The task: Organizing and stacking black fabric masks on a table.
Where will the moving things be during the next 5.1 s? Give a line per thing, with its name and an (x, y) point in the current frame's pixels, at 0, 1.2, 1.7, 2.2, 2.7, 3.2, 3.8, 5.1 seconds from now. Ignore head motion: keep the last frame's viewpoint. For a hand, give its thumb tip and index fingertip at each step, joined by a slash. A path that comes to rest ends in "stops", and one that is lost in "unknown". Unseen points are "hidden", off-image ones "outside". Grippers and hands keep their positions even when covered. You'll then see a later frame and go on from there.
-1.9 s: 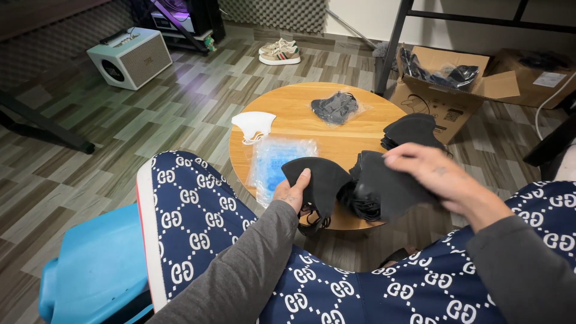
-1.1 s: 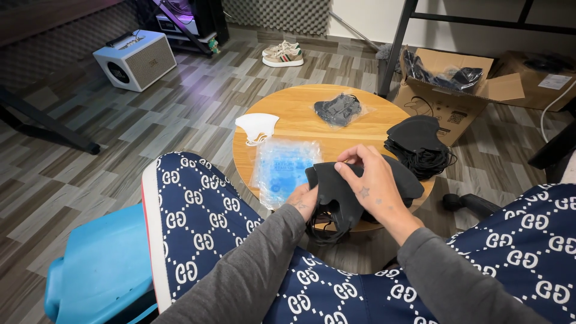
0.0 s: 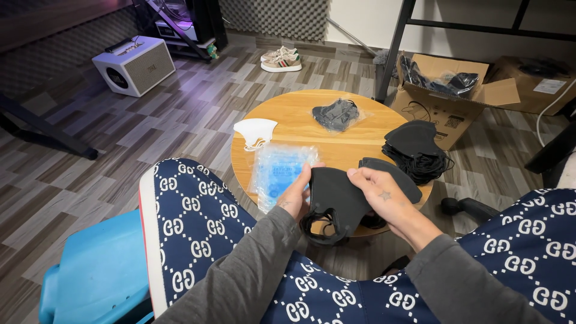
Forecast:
stack of black fabric masks: (336, 197) (327, 199) (326, 195) (318, 192) (320, 194) (337, 201) (337, 197) (328, 199)
black fabric mask: (396, 177) (382, 179) (397, 190) (338, 199) (339, 200) (341, 199) (339, 195) (328, 199)
black fabric mask: hidden hidden hidden (401, 180) (401, 180) (401, 180) (401, 180) (383, 181)
left hand: (320, 164)/(328, 165) (319, 182)/(311, 192) (319, 180)/(316, 190) (331, 184)/(331, 194) (334, 183)/(337, 201) (338, 180)/(337, 189) (315, 166)/(324, 160) (317, 191)/(310, 197)
right hand: (353, 174)/(344, 183) (390, 185)/(405, 167) (409, 171)/(406, 168) (344, 182)/(346, 177) (344, 179)/(346, 176) (349, 175)/(347, 179) (351, 177)/(340, 188) (393, 188)/(406, 173)

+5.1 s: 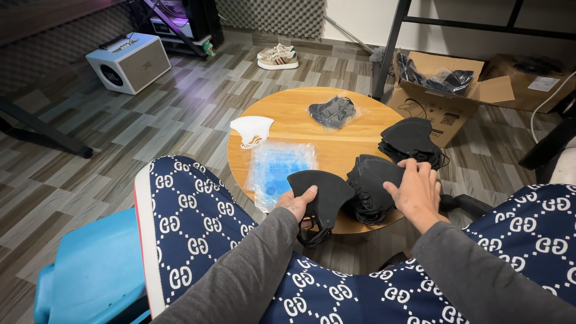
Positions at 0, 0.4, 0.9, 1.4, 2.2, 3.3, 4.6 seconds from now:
stack of black fabric masks: (324, 194) (322, 189) (311, 182) (329, 194) (331, 191) (331, 191) (322, 190)
black fabric mask: (378, 176) (392, 169) (339, 197) (336, 192) (332, 188) (331, 190) hidden
black fabric mask: hidden hidden hidden (395, 173) (395, 173) (378, 175) (331, 188)
left hand: (313, 187)/(306, 193) (316, 182)/(311, 188) (329, 187)/(327, 192) (327, 164)/(317, 182) (302, 159)/(314, 155) (324, 184)/(317, 188) (331, 186)/(329, 193)
right hand: (388, 184)/(401, 168) (409, 154)/(409, 151) (346, 180)/(348, 175) (343, 177)/(348, 172) (347, 171)/(337, 183) (386, 187)/(399, 167) (344, 172)/(347, 167)

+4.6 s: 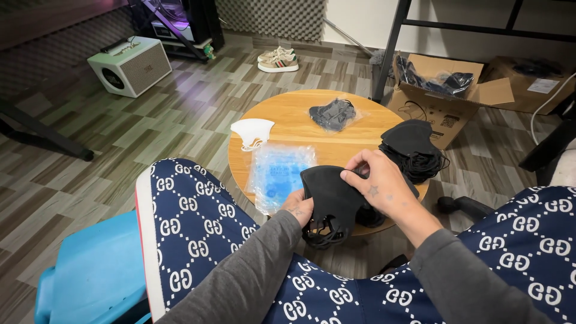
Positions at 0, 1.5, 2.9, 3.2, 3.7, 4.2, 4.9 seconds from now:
stack of black fabric masks: (324, 193) (336, 192) (331, 190) (328, 188) (323, 193) (333, 192) (336, 193)
black fabric mask: hidden (397, 174) (383, 178) (404, 171) (337, 192) stops
left hand: (334, 189)/(331, 197) (312, 158)/(323, 162) (326, 186)/(322, 188) (322, 185)/(319, 186) (328, 185)/(325, 192) (334, 163)/(332, 182) (304, 160)/(314, 157)
right hand: (346, 176)/(349, 170) (346, 167)/(338, 176) (399, 172)/(404, 168) (418, 158)/(418, 156) (349, 174)/(350, 169) (347, 175)/(349, 171) (353, 171)/(343, 180)

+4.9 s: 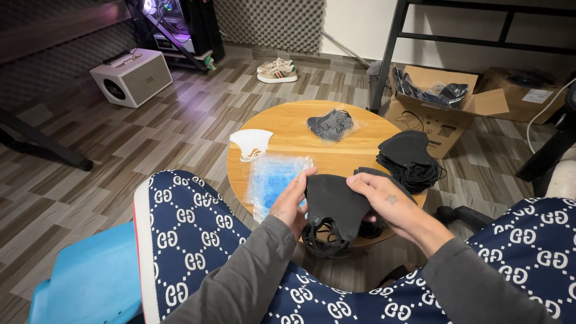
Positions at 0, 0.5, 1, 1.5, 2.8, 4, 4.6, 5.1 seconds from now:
black fabric mask: (389, 180) (389, 180) (376, 189) (379, 188) (336, 201) (335, 204) (339, 204) (327, 202)
black fabric mask: hidden hidden hidden hidden hidden (392, 186) (392, 186) (373, 187)
left hand: (302, 171)/(313, 168) (338, 186)/(337, 192) (326, 197)/(320, 199) (326, 197)/(321, 198) (333, 173)/(327, 196) (310, 173)/(321, 167) (333, 175)/(335, 188) (329, 196)/(320, 199)
right hand: (351, 181)/(341, 191) (345, 177)/(339, 178) (382, 194)/(392, 176) (390, 194)/(399, 182) (343, 185)/(346, 178) (341, 180)/(330, 191) (344, 177)/(338, 186) (375, 198)/(384, 180)

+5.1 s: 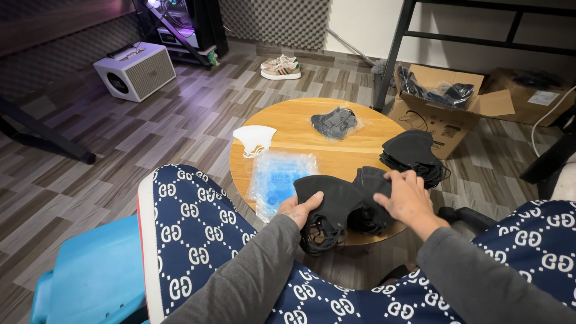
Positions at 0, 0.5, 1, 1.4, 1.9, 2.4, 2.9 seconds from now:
black fabric mask: (376, 186) (381, 193) (390, 201) (338, 199) stops
left hand: (332, 193)/(323, 197) (329, 193)/(323, 195) (320, 188)/(317, 189) (329, 190)/(326, 194) (332, 171)/(334, 184) (336, 183)/(334, 186) (316, 166)/(327, 163)
right hand: (377, 197)/(387, 179) (391, 191)/(394, 184) (395, 177)/(382, 177) (347, 182)/(348, 176) (345, 181)/(349, 175) (348, 175)/(345, 184) (353, 180)/(343, 190)

